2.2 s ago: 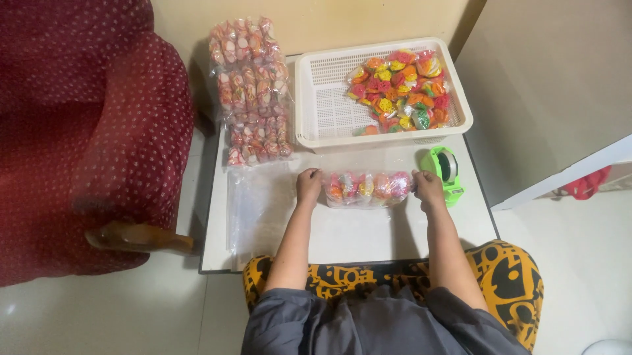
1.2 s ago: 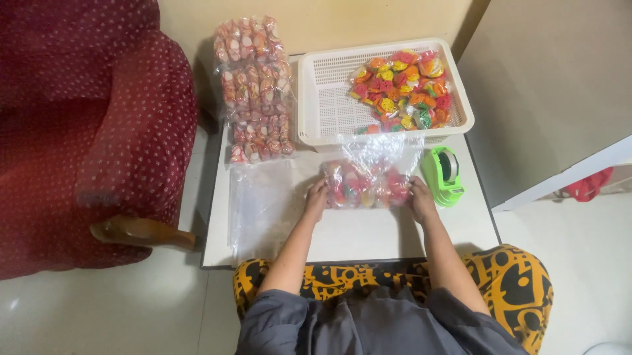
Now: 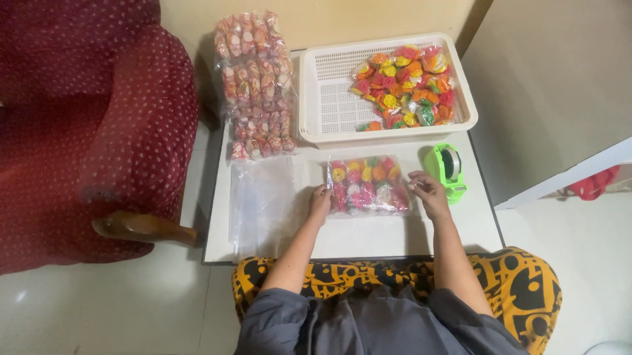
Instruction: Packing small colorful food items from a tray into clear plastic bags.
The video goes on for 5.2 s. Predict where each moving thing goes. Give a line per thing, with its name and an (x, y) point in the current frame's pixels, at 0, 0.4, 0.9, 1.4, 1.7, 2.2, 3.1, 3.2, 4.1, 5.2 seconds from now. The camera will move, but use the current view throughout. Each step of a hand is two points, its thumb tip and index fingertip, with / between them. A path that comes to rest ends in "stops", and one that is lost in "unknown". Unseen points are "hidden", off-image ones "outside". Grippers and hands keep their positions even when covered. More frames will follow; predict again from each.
left hand: (331, 190)/(332, 190) (339, 181)/(332, 179) (338, 172)/(335, 165) (336, 174)/(334, 174) (335, 173)/(334, 173) (357, 180)/(359, 167) (362, 184)/(355, 165) (362, 185)/(355, 166) (357, 176)/(351, 162) (357, 177)/(351, 163)
right hand: (407, 187)/(410, 182) (404, 168)/(408, 168) (396, 161)/(398, 165) (399, 163)/(407, 145) (353, 191)/(355, 170) (356, 194)/(364, 160) (354, 193)/(361, 161) (354, 193)/(361, 161) (352, 190)/(361, 160) (356, 200)/(362, 166)

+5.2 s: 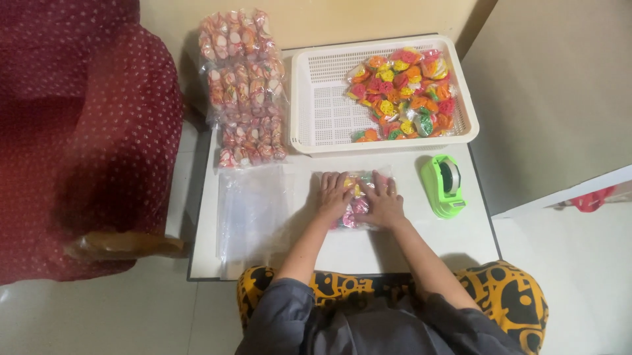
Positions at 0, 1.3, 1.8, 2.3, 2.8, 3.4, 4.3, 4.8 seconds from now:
left hand: (353, 192)/(347, 176) (338, 192)/(336, 177) (325, 192)/(312, 178) (318, 192)/(312, 179) (316, 193)/(311, 169) (317, 193)/(318, 186) stops
right hand: (353, 217)/(359, 180) (382, 190)/(404, 167) (401, 190)/(398, 182) (408, 184)/(410, 176) (408, 185)/(411, 176) (407, 191)/(411, 182) (409, 189)/(416, 183) (412, 189)/(414, 184)

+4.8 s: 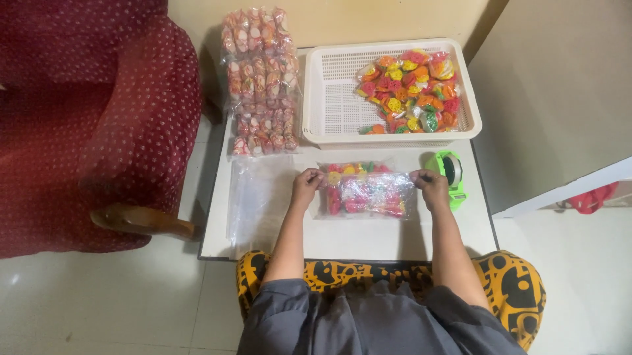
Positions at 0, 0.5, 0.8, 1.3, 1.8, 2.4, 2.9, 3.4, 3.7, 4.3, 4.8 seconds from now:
left hand: (321, 177)/(322, 176) (325, 186)/(321, 177) (323, 190)/(320, 181) (323, 189)/(324, 186) (329, 192)/(326, 193) (322, 190)/(321, 186) (319, 188)/(322, 187) (322, 196)/(317, 186) (323, 196)/(324, 193) (326, 206)/(323, 197) (323, 201)/(324, 197)
right hand: (411, 179)/(414, 173) (407, 186)/(412, 176) (406, 190)/(410, 182) (407, 185)/(408, 183) (403, 189)/(407, 183) (403, 189)/(401, 187) (401, 195)/(402, 190) (403, 192)/(405, 188) (403, 199)/(405, 189) (404, 205)/(404, 196) (406, 198)/(406, 195)

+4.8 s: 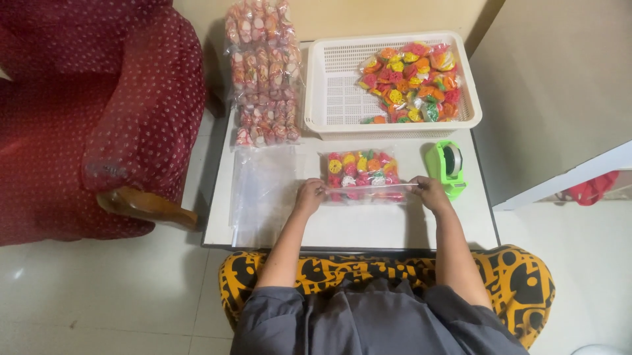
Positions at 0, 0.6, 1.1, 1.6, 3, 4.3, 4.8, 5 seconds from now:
left hand: (325, 193)/(327, 189) (325, 188)/(327, 186) (325, 187)/(323, 182) (326, 195)/(326, 192) (323, 185)/(326, 186) (378, 172)/(383, 168) stops
right hand: (408, 190)/(408, 187) (407, 181)/(404, 185) (403, 184)/(410, 177) (406, 194)/(407, 192) (410, 182)/(411, 182) (410, 163)/(408, 160) (409, 169)/(414, 161) (410, 168)/(413, 162)

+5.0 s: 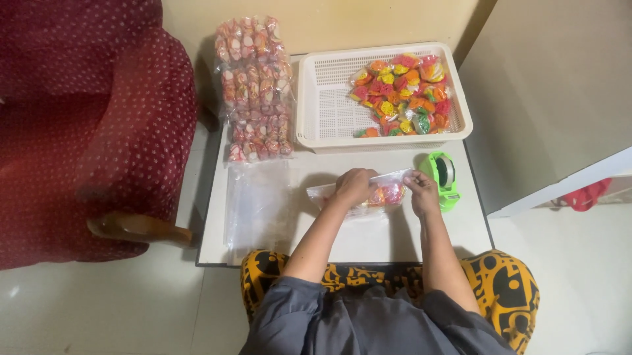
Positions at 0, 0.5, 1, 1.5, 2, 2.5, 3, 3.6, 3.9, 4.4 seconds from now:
left hand: (374, 186)/(376, 179) (374, 182)/(379, 180) (374, 182)/(381, 179) (372, 184)/(384, 182) (373, 189)/(384, 188) (371, 189)/(377, 184) (369, 186)/(375, 185) (362, 191)/(367, 184) (335, 192)/(339, 184) (339, 191)/(343, 187)
right hand: (403, 178)/(407, 172) (401, 176)/(411, 163) (400, 181)/(405, 176) (381, 190)/(389, 175) (380, 190)/(389, 170) (381, 190)/(384, 180) stops

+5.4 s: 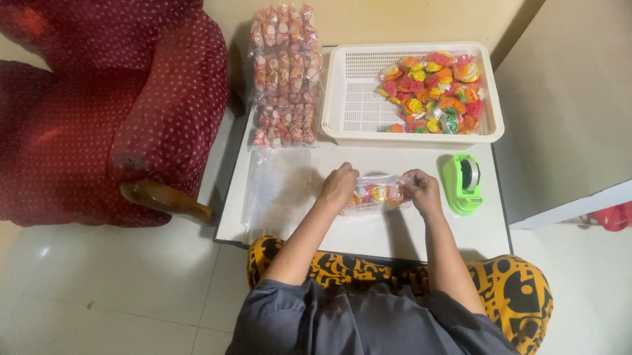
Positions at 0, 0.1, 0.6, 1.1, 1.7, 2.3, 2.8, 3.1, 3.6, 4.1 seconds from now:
clear plastic bag filled with colorful sweets: (375, 194) (375, 194) (376, 193) (376, 193) (376, 192) (376, 192) (377, 194) (379, 192) (372, 180) (372, 180)
left hand: (351, 178)/(356, 180) (349, 180)/(355, 181) (357, 190)/(358, 184) (362, 185)/(356, 170) (354, 180)/(358, 171) (353, 181)/(361, 172) (355, 184)/(351, 172) (358, 185)/(359, 181) stops
right hand: (398, 182)/(402, 179) (398, 182)/(402, 179) (399, 182)/(402, 179) (398, 182)/(401, 173) (401, 177)/(401, 191) (408, 173)/(404, 178) (405, 175)/(404, 170) (407, 183)/(404, 177) (401, 184)/(402, 178) (398, 188)/(399, 181)

